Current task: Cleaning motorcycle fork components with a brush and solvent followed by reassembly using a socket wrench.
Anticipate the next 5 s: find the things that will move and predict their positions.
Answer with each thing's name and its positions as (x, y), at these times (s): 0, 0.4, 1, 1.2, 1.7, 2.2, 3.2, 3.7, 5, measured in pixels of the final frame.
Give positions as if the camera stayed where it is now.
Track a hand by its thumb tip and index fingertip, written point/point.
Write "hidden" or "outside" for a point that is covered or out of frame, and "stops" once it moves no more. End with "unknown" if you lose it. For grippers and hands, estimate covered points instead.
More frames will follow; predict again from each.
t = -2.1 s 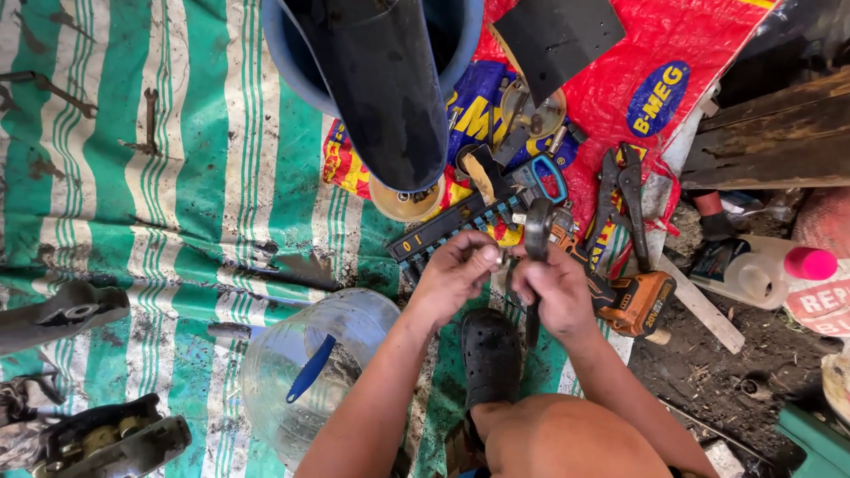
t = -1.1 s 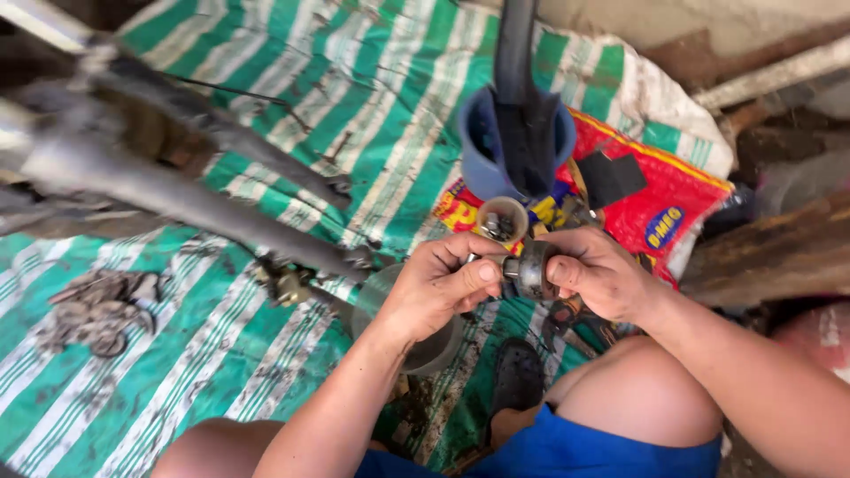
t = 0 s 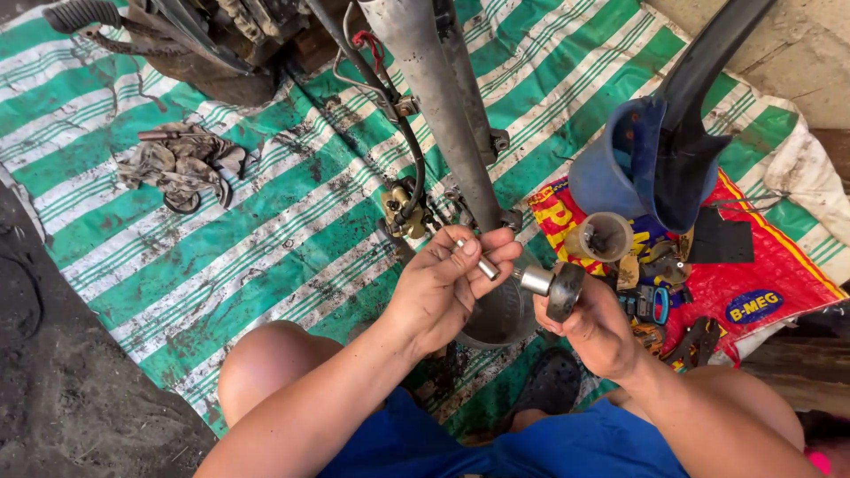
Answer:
black ratchet wrench: (564, 295) (566, 297) (550, 304) (545, 309) (499, 298) (401, 217) (432, 234) (449, 233) (442, 177)
long chrome socket: (481, 263) (494, 277) (500, 294) (497, 299) (487, 230) (389, 157) (397, 128) (403, 128) (370, 141)
left hand: (471, 238)/(470, 238) (500, 285)/(502, 226) (497, 299)/(514, 237) (499, 309)/(515, 247) (409, 194)/(434, 178) (365, 181)/(384, 149) (371, 148)/(400, 177) (379, 154)/(408, 181) (313, 154)/(354, 165)
right hand: (573, 311)/(546, 310) (572, 317)/(547, 314) (553, 322)/(533, 316) (545, 332)/(532, 318) (504, 328)/(501, 303) (395, 228)/(404, 212) (458, 262)/(453, 261) (483, 271)/(497, 230) (533, 151)/(544, 151)

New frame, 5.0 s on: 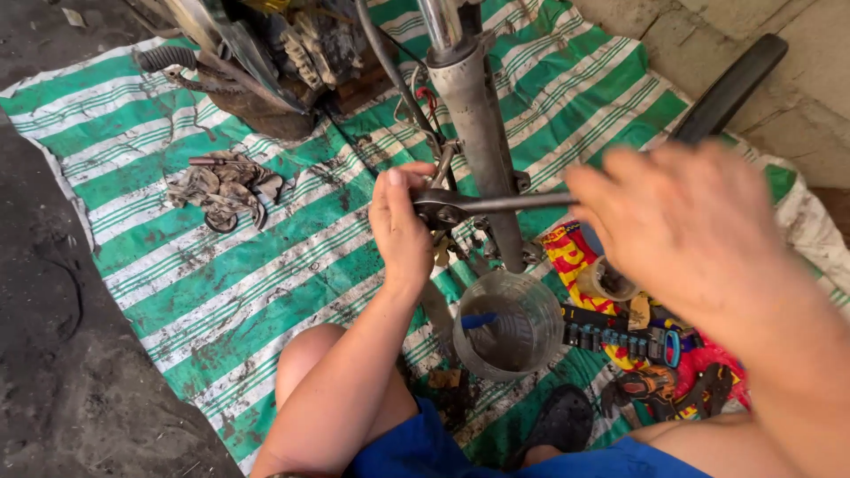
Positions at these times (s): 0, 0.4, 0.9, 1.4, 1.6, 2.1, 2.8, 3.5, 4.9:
black ratchet wrench: (498, 204) (442, 253) (512, 202) (479, 258) (480, 254) (481, 147) (443, 246) (516, 223) (494, 189)
long chrome socket: (442, 169) (446, 168) (451, 168) (451, 161) (451, 158) (451, 150) (443, 163) (460, 170) (443, 171)
left hand: (388, 174)/(419, 188) (452, 159)/(445, 175) (406, 174)/(447, 190) (436, 138)/(454, 167) (446, 141)/(461, 174) (375, 165)/(418, 161) (406, 134)/(425, 149) (457, 192)/(444, 179) (477, 231)/(410, 191)
right hand: (580, 190)/(589, 191) (446, 287)/(461, 274) (610, 201)/(606, 201) (494, 295)/(500, 267) (500, 291)/(509, 260) (600, 118)/(590, 124) (423, 282)/(436, 258) (579, 240)/(560, 210) (599, 190)/(566, 171)

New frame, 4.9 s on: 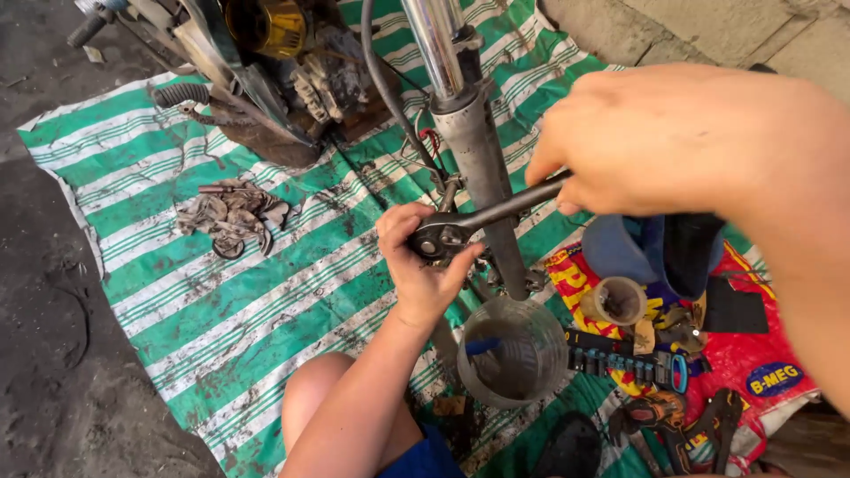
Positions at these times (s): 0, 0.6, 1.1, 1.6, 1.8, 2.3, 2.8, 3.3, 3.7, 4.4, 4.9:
black ratchet wrench: (498, 212) (463, 272) (488, 253) (489, 260) (441, 289) (499, 229) (459, 271) (496, 229) (492, 247) (497, 251) (474, 275)
left hand: (484, 252)/(418, 217) (420, 240)/(442, 203) (464, 258)/(439, 206) (452, 254)/(442, 204) (451, 253)/(469, 217) (480, 248)/(415, 201) (435, 253)/(447, 181) (476, 262)/(408, 220) (460, 251)/(414, 193) (466, 270)/(409, 228) (433, 257)/(424, 197)
right hand: (599, 210)/(565, 193) (481, 320)/(483, 288) (535, 282)/(527, 253) (521, 300)/(513, 274) (429, 315)/(431, 288) (569, 237)/(547, 209) (465, 313)/(471, 288) (547, 233)/(537, 219) (533, 274)/(524, 254) (550, 266)/(531, 241) (505, 315)/(501, 286)

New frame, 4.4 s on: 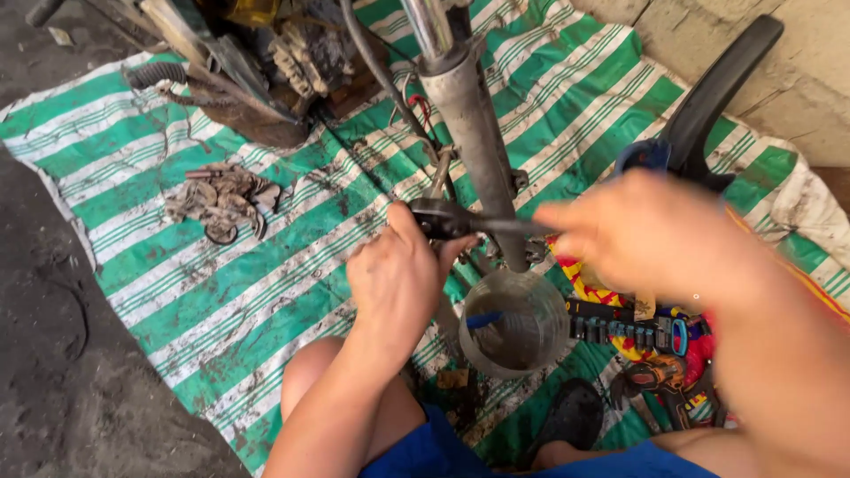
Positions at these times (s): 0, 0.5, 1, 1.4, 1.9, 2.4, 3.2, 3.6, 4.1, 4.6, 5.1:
black ratchet wrench: (491, 224) (469, 252) (442, 248) (600, 382) (624, 349) (685, 343) (690, 324) (666, 339) (643, 353) (625, 364) (625, 349)
long chrome socket: (441, 174) (435, 177) (474, 243) (503, 292) (539, 350) (443, 270) (408, 174) (408, 165) (398, 149) (353, 302) (447, 328)
left hand: (461, 247)/(398, 206) (425, 235)/(410, 172) (413, 240)/(431, 211) (519, 391)/(549, 358) (541, 374)/(555, 348) (450, 305)/(445, 284) (411, 197)/(388, 191) (408, 186)/(388, 190) (397, 169)/(380, 192) (345, 312)/(346, 326) (458, 357)/(455, 356)
right hand: (550, 237)/(529, 211) (505, 290)/(499, 261) (411, 253)/(427, 250) (562, 397)/(518, 383) (610, 377)/(618, 365) (638, 341)/(637, 347) (598, 333)/(593, 313) (584, 314)/(575, 296) (561, 291)/(550, 277) (644, 382)/(643, 375) (630, 359)/(631, 350)

